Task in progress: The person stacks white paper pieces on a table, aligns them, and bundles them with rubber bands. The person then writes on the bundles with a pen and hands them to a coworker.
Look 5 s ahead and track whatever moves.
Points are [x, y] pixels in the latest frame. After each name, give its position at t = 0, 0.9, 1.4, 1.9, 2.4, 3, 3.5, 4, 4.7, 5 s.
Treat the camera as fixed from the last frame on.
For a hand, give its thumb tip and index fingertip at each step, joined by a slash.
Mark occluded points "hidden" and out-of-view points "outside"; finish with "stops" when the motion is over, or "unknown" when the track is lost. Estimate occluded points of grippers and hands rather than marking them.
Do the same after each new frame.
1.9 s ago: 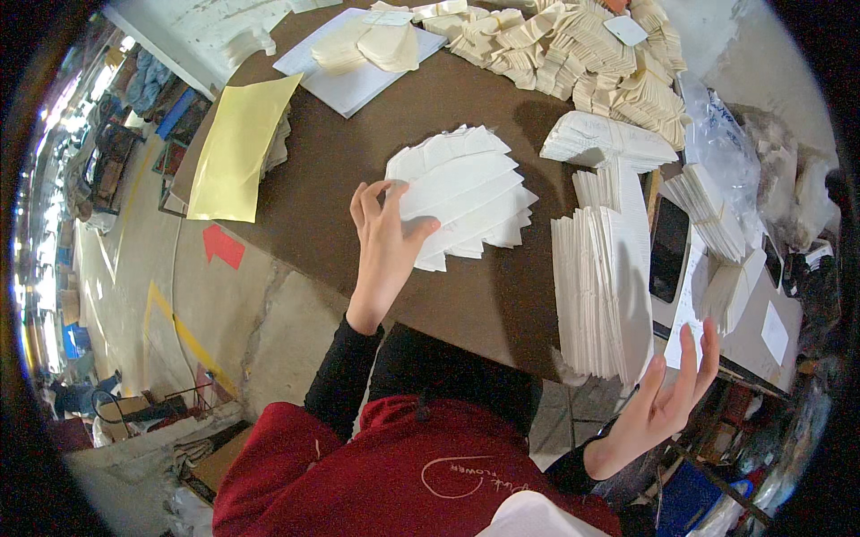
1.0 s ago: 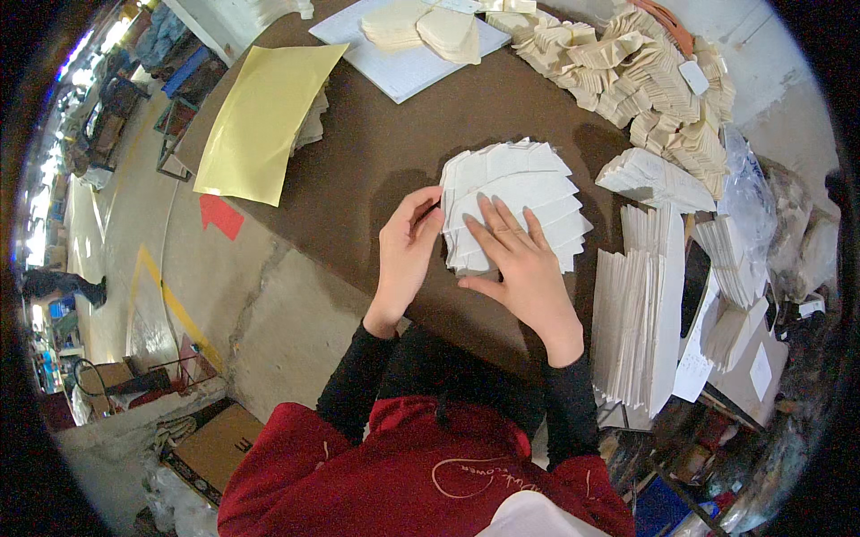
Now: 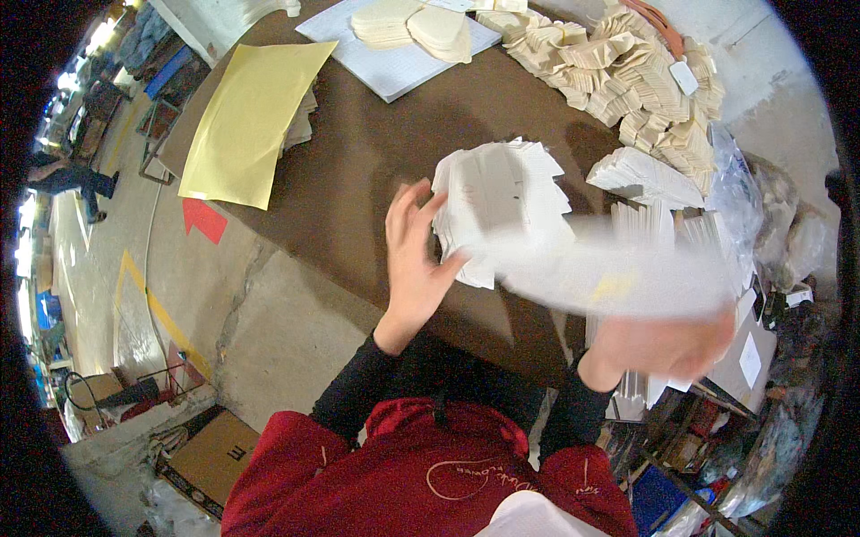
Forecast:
few white paper pieces: [605, 275] [537, 334] [583, 346] [564, 357] [573, 361] [587, 356] [611, 370] [585, 337] [623, 360] [660, 329]
left hand: [465, 248]/[443, 198] [497, 297]/[497, 259] [445, 416]/[471, 406] [502, 328]/[505, 289] [502, 323]/[507, 292] [528, 325]/[540, 294] [496, 289]/[504, 264] [519, 310]/[534, 291] [570, 332]/[586, 293] [589, 324]/[588, 275]
right hand: [680, 313]/[687, 289] [535, 331]/[539, 302] [560, 303]/[540, 305] [575, 317]/[540, 340] [558, 326]/[527, 343] [584, 328]/[543, 292] [611, 337]/[574, 318] [530, 328]/[539, 315] [627, 405]/[646, 387] [661, 377]/[670, 362]

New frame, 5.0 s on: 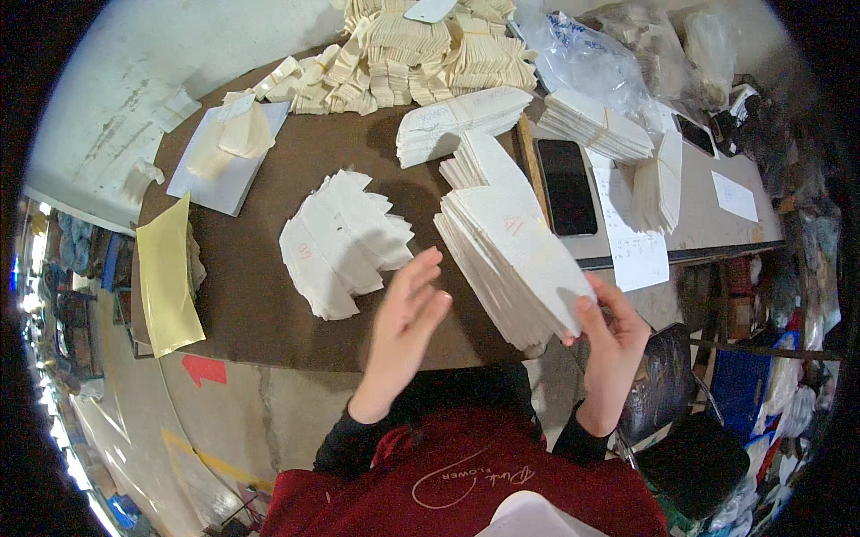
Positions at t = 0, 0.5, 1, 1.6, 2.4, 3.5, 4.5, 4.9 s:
few white paper pieces: [527, 255] [518, 262] [545, 249] [530, 255] hidden hidden hidden hidden
large stack of white paper pieces: [497, 273] [492, 265] [483, 254] [492, 264] [521, 244] stops
wooden desk drawer: hidden hidden hidden hidden [770, 276] [727, 259] [746, 275] [747, 273]
left hand: [444, 296]/[429, 252] [496, 271]/[445, 257] [471, 276]/[452, 252] [494, 284]/[454, 246] [660, 370]/[675, 342] [698, 258]/[719, 233] unknown
right hand: [580, 298]/[585, 274] [557, 277]/[545, 264] [542, 295]/[562, 254] [564, 278]/[567, 232] [674, 325]/[669, 307] [741, 250]/[731, 254] [771, 286]/[771, 287] [752, 262]/[754, 260]

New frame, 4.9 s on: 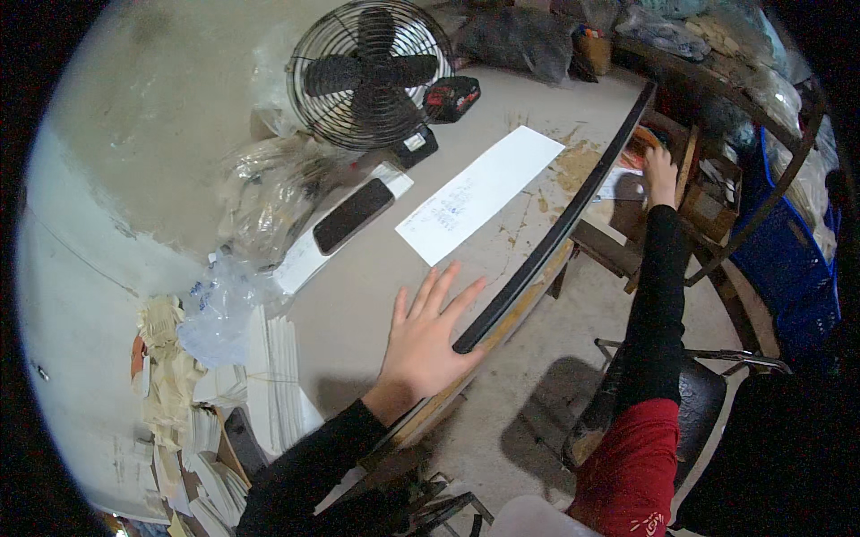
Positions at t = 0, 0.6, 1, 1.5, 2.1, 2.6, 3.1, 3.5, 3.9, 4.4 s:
wooden desk drawer: [648, 199] [648, 199] [648, 199] [648, 199] [648, 199] [642, 193] [621, 183] hidden hidden hidden
bunch of yellow rubber bands: hidden hidden [638, 157] [641, 157] [659, 147] [663, 234] [614, 269] [597, 359] [547, 492] [253, 438]
right hand: [646, 161]/[647, 155] [636, 163]/[644, 157] [639, 144]/[625, 141] [638, 154]/[636, 155] [669, 150]/[666, 139] [670, 227]/[664, 228] [602, 284]/[609, 261] [545, 446]/[562, 422] [539, 489]/[566, 446] [271, 434]/[264, 423]

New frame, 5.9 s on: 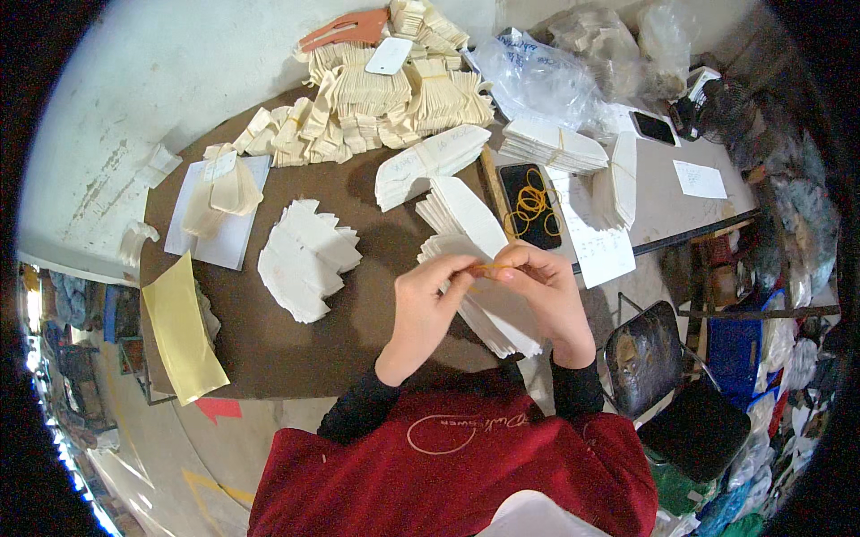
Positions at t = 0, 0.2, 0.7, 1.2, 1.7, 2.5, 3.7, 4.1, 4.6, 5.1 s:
large stack of white paper pieces: [486, 303] [486, 303] [486, 303] [482, 295] [436, 318] [418, 303] [408, 345] [384, 349] [409, 338] [467, 314]
yellow rubber band: [484, 270] [482, 281] [495, 285] [504, 299] [510, 310] [476, 288] [502, 329] [481, 344] [488, 329] [402, 404]
left hand: [472, 273]/[473, 258] [462, 278]/[463, 266] [446, 278]/[450, 267] [460, 295]/[453, 286] [431, 324]/[454, 313] [431, 369]/[442, 319] [392, 367]/[407, 309] [330, 343]/[379, 329] [361, 332]/[410, 317] [410, 350]/[432, 335]
right hand: [497, 274]/[494, 273] [485, 287]/[486, 277] [598, 310]/[540, 310] [516, 308]/[526, 282] [489, 334]/[496, 302] [446, 344]/[448, 266] [462, 360]/[478, 314] [477, 340]/[457, 289] [459, 358]/[460, 266] [442, 444]/[383, 421]

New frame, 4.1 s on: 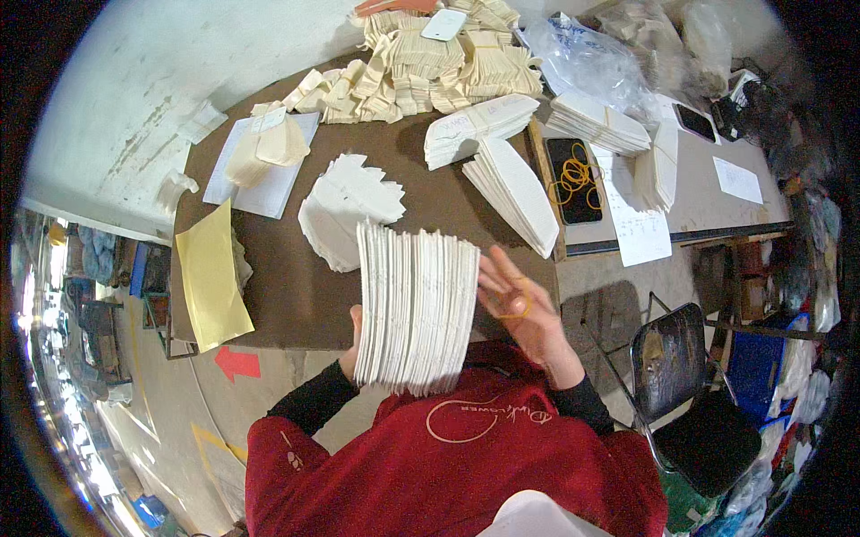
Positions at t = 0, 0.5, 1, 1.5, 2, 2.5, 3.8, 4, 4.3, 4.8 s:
large stack of white paper pieces: [417, 309] [444, 295] [505, 278] [408, 247] [434, 272] [440, 332] [447, 306] [439, 313] [417, 293] [447, 277]
yellow rubber band: [517, 303] [526, 285] [432, 349] [502, 293] [516, 271] [491, 273] [456, 291] [453, 308] [420, 301] [441, 277]
left hand: [362, 295]/[413, 287] [398, 280]/[447, 274] [444, 305]/[468, 294] [355, 264]/[397, 226] [366, 283]/[418, 242] [420, 339]/[446, 321] [394, 304]/[441, 293] [386, 310]/[443, 297] [377, 302]/[424, 281] [438, 293]/[433, 261]
right hand: [515, 296]/[498, 247] [496, 309]/[503, 223] [468, 399]/[410, 365] [656, 304]/[651, 318] [581, 244]/[651, 205] [487, 352]/[462, 265] [510, 250]/[522, 257] [508, 280]/[531, 288] [475, 337]/[478, 333] [570, 277]/[566, 264]

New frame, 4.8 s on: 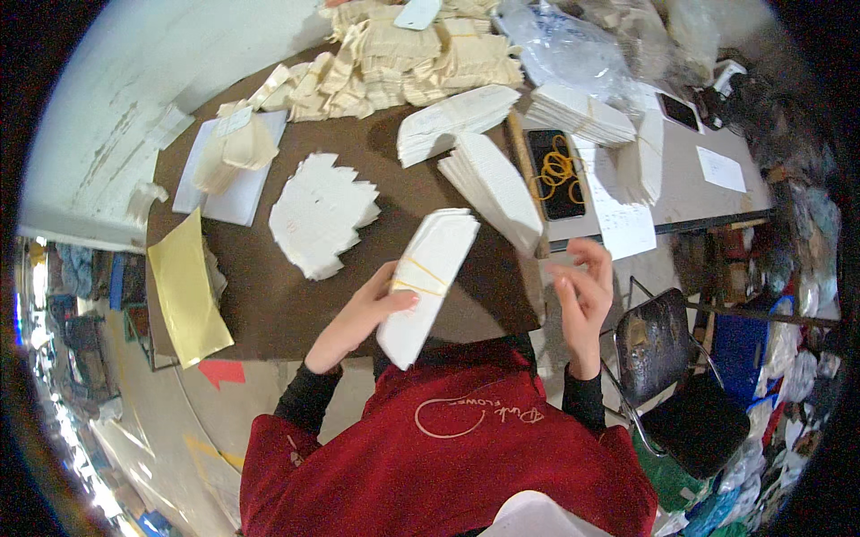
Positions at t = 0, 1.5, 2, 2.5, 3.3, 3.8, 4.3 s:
large stack of white paper pieces: [427, 282] [407, 267] stops
smaller stack of white paper pieces: [492, 188] [491, 196] [480, 225] [508, 150] [503, 298] [531, 200] [526, 256]
yellow rubber band: [421, 279] [400, 265] stops
yellow rubber band: hidden [602, 292] [623, 304] [644, 279] [547, 327] [565, 224] [594, 273]
left hand: [419, 300]/[411, 264] [495, 199]/[521, 177] [449, 230]/[483, 195] [459, 200]/[471, 100] [501, 336]/[494, 245] [528, 248]/[495, 159] [492, 289]/[559, 257]
right hand: [555, 278]/[550, 264] [619, 282]/[623, 274] [631, 291]/[623, 282] [598, 302]/[657, 226] [528, 393]/[514, 348] [687, 318]/[683, 256] [551, 294]/[584, 223]

